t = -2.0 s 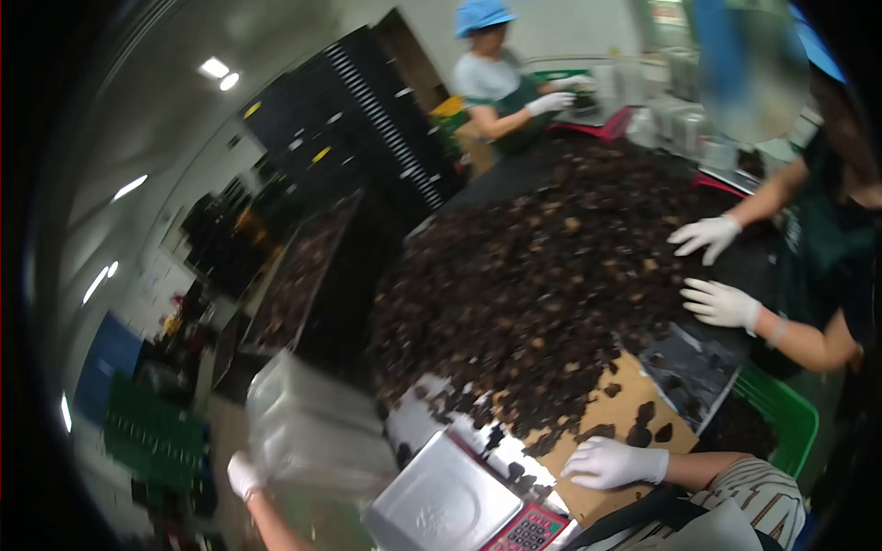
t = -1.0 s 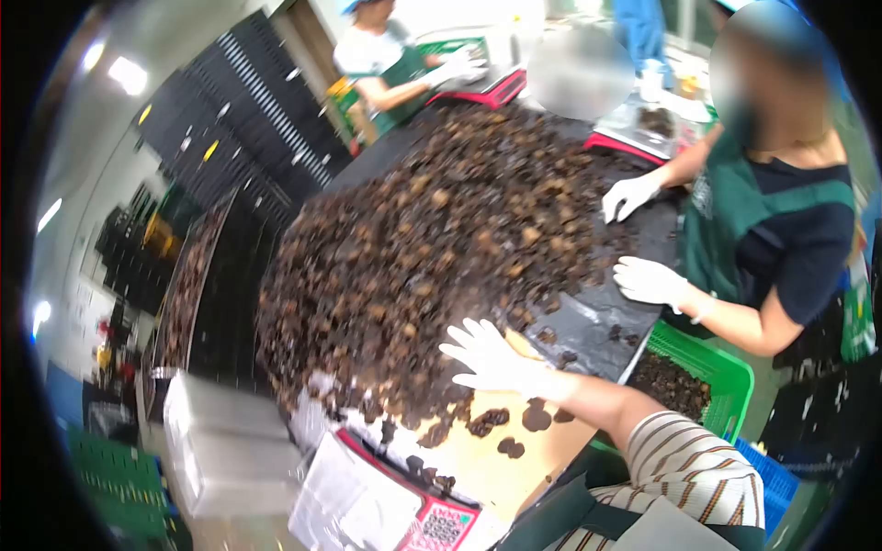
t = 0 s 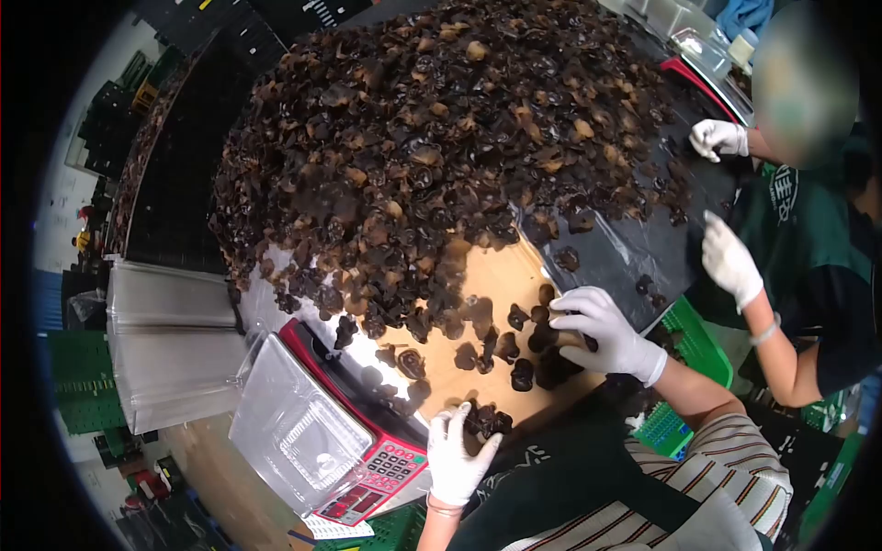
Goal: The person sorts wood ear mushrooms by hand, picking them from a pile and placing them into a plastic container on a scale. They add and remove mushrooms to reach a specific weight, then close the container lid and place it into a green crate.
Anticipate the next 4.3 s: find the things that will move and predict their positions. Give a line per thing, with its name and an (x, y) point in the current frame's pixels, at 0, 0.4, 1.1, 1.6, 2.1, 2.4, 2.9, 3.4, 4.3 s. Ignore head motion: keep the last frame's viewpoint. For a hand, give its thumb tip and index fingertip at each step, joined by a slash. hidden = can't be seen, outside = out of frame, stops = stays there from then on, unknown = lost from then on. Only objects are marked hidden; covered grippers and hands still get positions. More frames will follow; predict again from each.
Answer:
left hand: (495, 436)/(466, 406) (507, 429)/(484, 398) (462, 383)/(453, 368) (504, 376)/(494, 353) (450, 350)/(426, 322) (476, 414)/(472, 407) (431, 325)/(417, 308) (455, 377)/(461, 366) (450, 389)/(437, 382)
right hand: (565, 352)/(560, 330) (538, 405)/(532, 392) (556, 309)/(550, 304) (545, 326)/(544, 313) (509, 311)/(502, 281) (523, 406)/(511, 395) (476, 304)/(473, 297) (546, 378)/(549, 377) (590, 361)/(575, 344)

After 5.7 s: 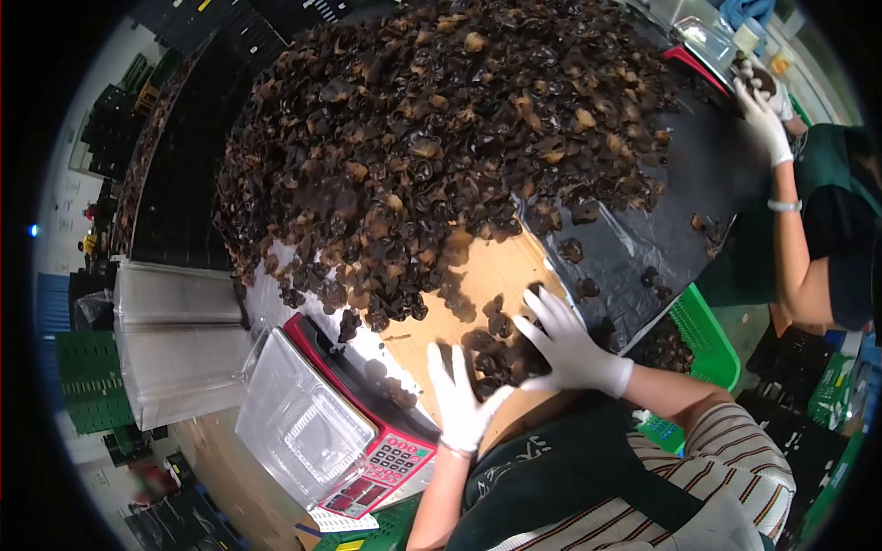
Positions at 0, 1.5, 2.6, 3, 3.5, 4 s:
large handful of wood ear mushrooms: (502, 357) (313, 448) stops
left hand: (511, 388)/(458, 342) (262, 481)/(264, 457) (291, 462)/(269, 447) (480, 456)/(470, 429) (525, 428)/(517, 412) (519, 427)/(517, 406)
right hand: (528, 381)/(516, 319) (378, 419)/(370, 405) (430, 358)/(428, 337) (594, 342)/(597, 323) (343, 404)/(332, 387) (336, 396)/(318, 390)

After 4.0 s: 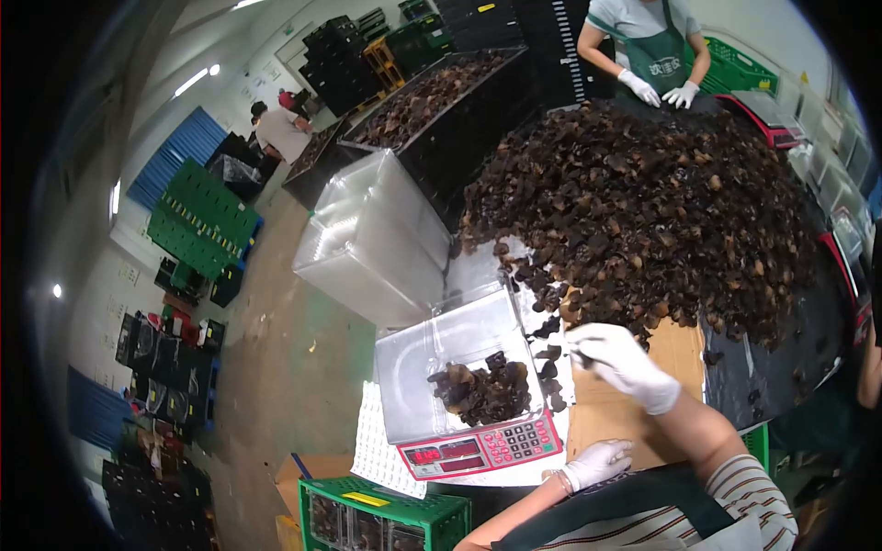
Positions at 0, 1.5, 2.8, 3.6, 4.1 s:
left hand: (628, 464)/(631, 449) (550, 407)/(548, 395) (619, 364)/(609, 341) (603, 397)/(601, 374) (601, 400)/(602, 392)
right hand: (579, 348)/(563, 339) (703, 441)/(703, 441) (648, 385)/(646, 373) (699, 379)/(710, 340) (674, 403)/(673, 385)

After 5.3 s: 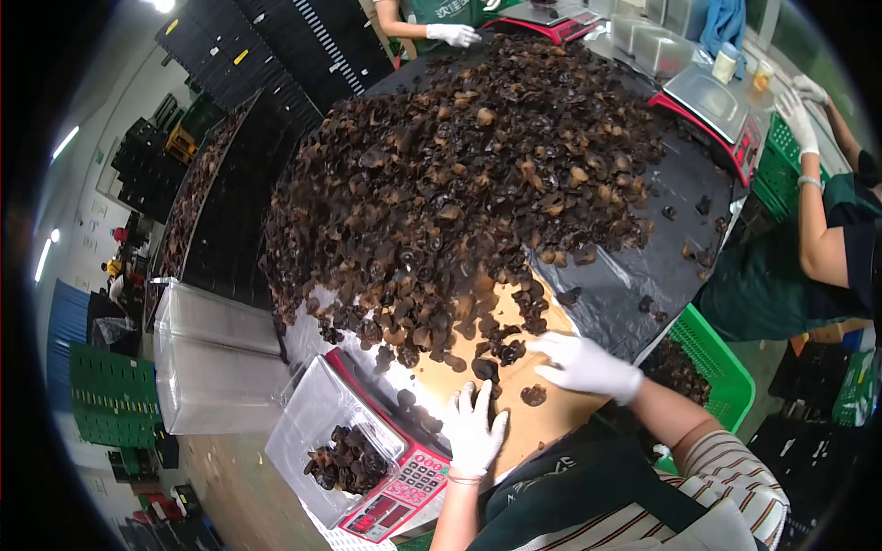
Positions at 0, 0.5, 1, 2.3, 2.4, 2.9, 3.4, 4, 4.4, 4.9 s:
small handful of wood ear mushrooms: hidden hidden hidden (487, 428) (488, 429) (479, 428) (494, 430) (513, 427) (446, 463) (338, 459)
small handful of wood ear mushrooms: hidden hidden hidden (511, 391) (514, 391) (514, 391) (507, 404) (543, 350) (522, 364) (491, 364)
left hand: (499, 412)/(487, 391) (485, 414)/(479, 403) (474, 403)/(446, 377) (501, 462)/(482, 436) (502, 463)/(485, 440) (479, 449)/(455, 427) (537, 454)/(499, 416) (521, 445)/(519, 431) (464, 456)/(457, 446) (345, 480)/(324, 458)
right hand: (540, 366)/(535, 353) (591, 381)/(584, 383) (527, 428)/(518, 425) (555, 417)/(543, 400) (542, 417)/(530, 407) (610, 395)/(598, 371) (515, 423)/(486, 400) (538, 328)/(518, 341) (524, 333)/(501, 348) (493, 360)/(490, 351)

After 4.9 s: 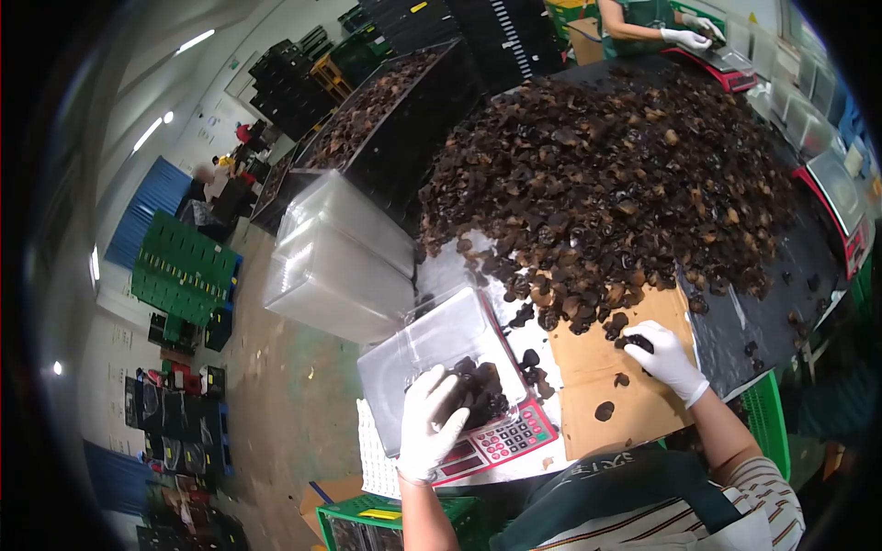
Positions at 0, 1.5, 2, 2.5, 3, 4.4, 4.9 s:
left hand: (460, 409)/(452, 380) (476, 393)/(468, 364) (484, 396)/(471, 378) (493, 401)/(474, 364) (348, 459)/(341, 439) (452, 456)/(429, 437) (438, 460)/(429, 441)
right hand: (631, 345)/(631, 336) (510, 375)/(505, 354) (503, 374)/(503, 357) (514, 350)/(501, 337) (642, 326)/(637, 310) (558, 347)/(549, 336) (511, 311)/(506, 303)

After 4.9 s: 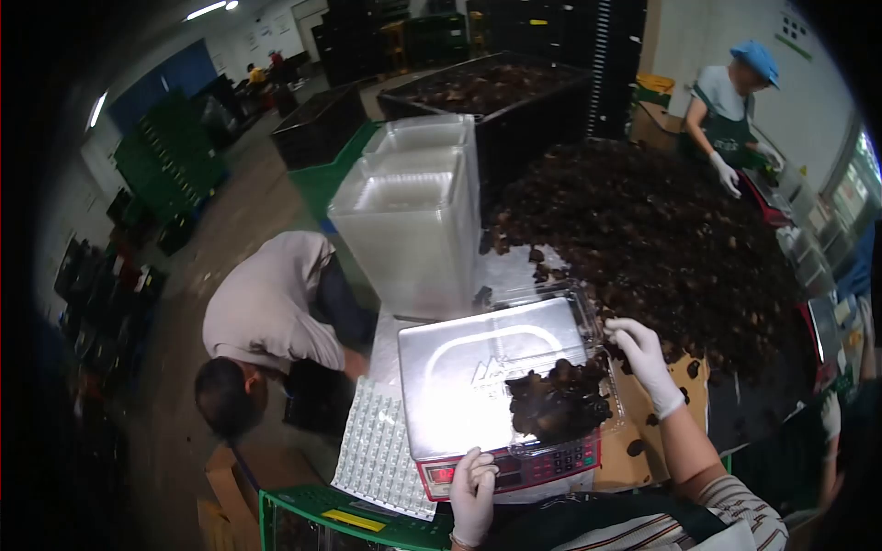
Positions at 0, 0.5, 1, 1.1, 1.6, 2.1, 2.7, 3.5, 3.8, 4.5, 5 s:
clear plastic clamshell container: (558, 379) (553, 394) (549, 405) (554, 409) (548, 414) (545, 411) (565, 449) outside outside hidden hidden
clear plastic clamshell container: hidden hidden hidden hidden hidden hidden hidden (401, 163) (401, 163) (401, 163) (375, 145)
large handful of wood ear mushrooms: (558, 401) (558, 401) (547, 405) (552, 410) (546, 414) (544, 411) (558, 444) outside outside hidden hidden
left hand: (485, 473)/(476, 449) (506, 461)/(509, 449) (500, 455)/(500, 446) (511, 461)/(506, 456) (503, 466)/(498, 457) (378, 467)/(386, 449) (522, 470)/(510, 450) outside outside (350, 211)/(323, 183) (306, 162)/(301, 160)
right hand: (615, 333)/(607, 325) (625, 374)/(613, 351) (610, 427)/(605, 407) (614, 426)/(608, 406) (613, 424)/(604, 396) (628, 394)/(620, 365) (609, 420)/(624, 413) (578, 459)/(572, 447) (595, 438)/(591, 427) (674, 427)/(670, 420) (669, 363)/(671, 353)

